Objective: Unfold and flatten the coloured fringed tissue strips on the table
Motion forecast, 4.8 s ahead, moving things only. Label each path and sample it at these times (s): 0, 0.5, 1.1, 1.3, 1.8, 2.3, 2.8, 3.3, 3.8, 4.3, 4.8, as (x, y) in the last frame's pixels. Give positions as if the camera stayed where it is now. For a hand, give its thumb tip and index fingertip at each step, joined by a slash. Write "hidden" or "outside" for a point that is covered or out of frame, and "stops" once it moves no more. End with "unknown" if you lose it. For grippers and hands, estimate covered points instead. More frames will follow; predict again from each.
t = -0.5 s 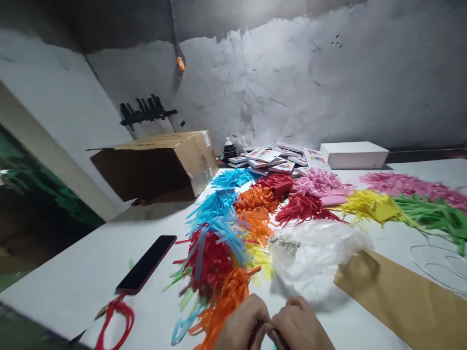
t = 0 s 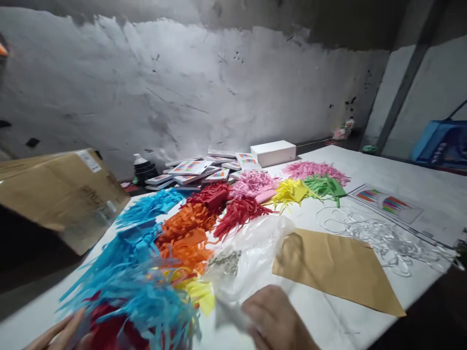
tangled white ribbon: (383, 238) (397, 232) (432, 230) (421, 233) (430, 230) (460, 229) (442, 239) (409, 252) (361, 273) (360, 274) (360, 281)
right hand: (254, 324)/(246, 304) (325, 222)/(327, 220) (324, 258)/(323, 250) (329, 234)/(331, 231) (325, 265)/(327, 265) (354, 262)/(344, 266) (352, 258)/(346, 268) (349, 267)/(340, 272) (338, 282)/(326, 285) (330, 309)/(313, 281) (312, 299)/(310, 306)

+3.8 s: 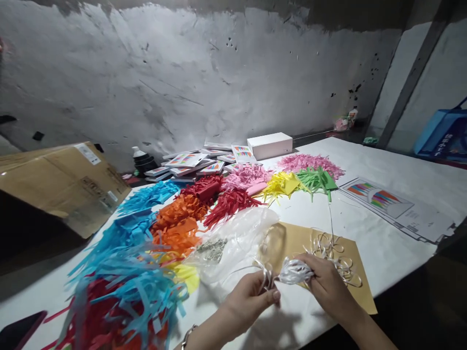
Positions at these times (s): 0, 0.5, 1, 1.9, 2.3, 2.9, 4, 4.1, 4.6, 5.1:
tangled white ribbon: (310, 264) (305, 266) (301, 272) (292, 270) (290, 272) (277, 282) (282, 278) (282, 278) (280, 280) (281, 276)
left hand: (283, 287)/(282, 289) (261, 282)/(270, 290) (263, 295)/(272, 304) (269, 293)/(262, 305) (265, 289)/(254, 307) (245, 274)/(251, 289) (268, 290)/(263, 304) (267, 295)/(264, 309) (260, 300)/(253, 306) (268, 295)/(256, 301)
right hand: (305, 271)/(294, 274) (292, 296)/(281, 270) (274, 286)/(272, 292) (276, 289)/(274, 303) (280, 282)/(277, 281) (290, 276)/(290, 291) (277, 291)/(277, 301) (276, 291)/(276, 300) (279, 294)/(281, 308) (274, 295)/(274, 306)

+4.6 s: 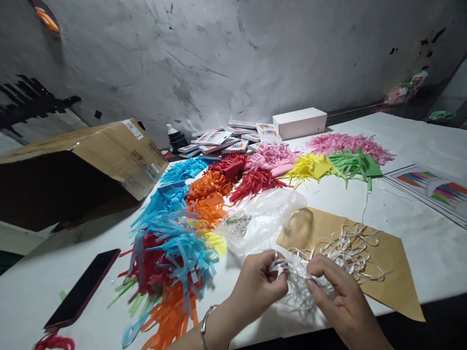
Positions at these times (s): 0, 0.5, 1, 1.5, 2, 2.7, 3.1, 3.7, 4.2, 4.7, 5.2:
tangled white ribbon: (321, 267) (326, 264) (333, 272) (339, 276) (347, 271) (345, 265) (336, 262) (334, 261) (330, 265) stops
left hand: (287, 277)/(280, 281) (300, 277)/(283, 277) (247, 235)/(252, 247) (225, 227)/(230, 235) (188, 218)/(190, 228) (139, 227)/(138, 228) (308, 276)/(303, 284) (303, 279)/(292, 283) (307, 303)/(292, 299) (298, 284)/(289, 292) (289, 297)/(295, 298)
right hand: (308, 277)/(310, 289) (304, 276)/(303, 286) (340, 257)/(343, 259) (351, 247)/(345, 238) (410, 235)/(410, 233) (319, 254)/(309, 257) (315, 271)/(301, 268) (311, 280)/(302, 279) (313, 276)/(313, 286) (308, 286)/(302, 293) (309, 287)/(301, 292)

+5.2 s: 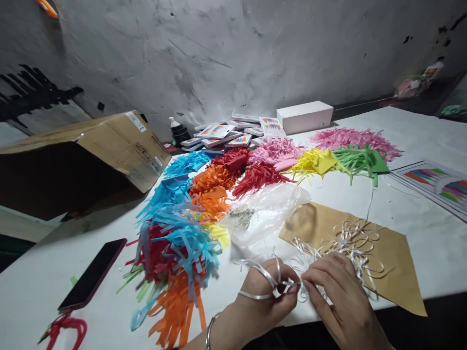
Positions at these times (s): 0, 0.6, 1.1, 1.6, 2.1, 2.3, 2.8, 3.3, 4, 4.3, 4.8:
left hand: (292, 289)/(298, 290) (292, 292)/(299, 292) (293, 292)/(297, 295) (293, 287)/(297, 292) (296, 289)/(293, 287) (296, 290)/(297, 290) (303, 299)/(297, 298) (296, 295)/(293, 293) (296, 286)/(293, 286) (293, 289)/(296, 287) (294, 283)/(288, 285)
right hand: (313, 279)/(305, 284) (315, 282)/(310, 287) (311, 282)/(309, 293) (310, 285)/(304, 288) (314, 283)/(315, 292) (309, 282)/(310, 294) (312, 286)/(313, 296) (310, 282)/(309, 295) (309, 283)/(302, 289) (311, 286)/(299, 289) (308, 283)/(308, 288)

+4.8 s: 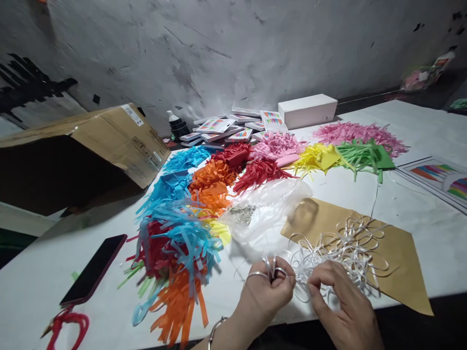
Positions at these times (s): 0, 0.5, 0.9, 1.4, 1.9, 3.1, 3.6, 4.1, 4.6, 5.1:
left hand: (297, 282)/(291, 283) (305, 280)/(297, 283) (304, 277)/(293, 282) (299, 268)/(290, 278) (301, 270)/(292, 277) (305, 279)/(298, 289) (311, 282)/(298, 285) (310, 306)/(297, 298) (305, 276)/(294, 281) (299, 280)/(288, 282)
right hand: (313, 282)/(312, 287) (312, 283)/(311, 290) (311, 282)/(306, 287) (311, 285)/(308, 279) (309, 281)/(313, 296) (313, 274)/(311, 280) (309, 276)/(309, 288) (314, 280)/(315, 287) (303, 284)/(305, 267) (321, 275)/(310, 270)

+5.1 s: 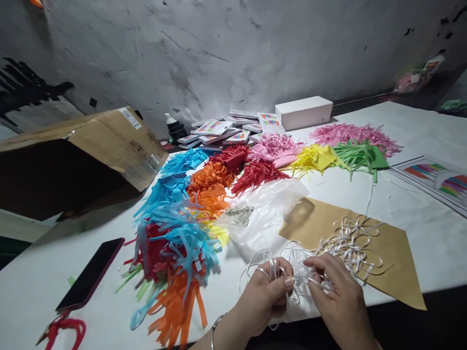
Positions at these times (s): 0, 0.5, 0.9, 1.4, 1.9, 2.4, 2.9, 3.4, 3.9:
tangled white ribbon: (328, 259) (327, 260) (322, 262) (321, 266) (321, 260) (317, 257) (320, 255) (318, 260) (328, 252)
left hand: (296, 278)/(286, 281) (297, 281)/(288, 284) (289, 273)/(279, 277) (246, 248)/(245, 252) (247, 245)/(244, 249) (217, 253)/(218, 254) (217, 267)/(215, 275) (195, 249)/(190, 248) (295, 281)/(290, 256)
right hand: (318, 274)/(307, 269) (317, 270)/(309, 261) (324, 269)/(317, 277) (349, 253)/(341, 256) (349, 257)/(340, 239) (298, 250)/(291, 252) (283, 260)/(276, 264) (314, 252)/(307, 253) (318, 272)/(305, 268)

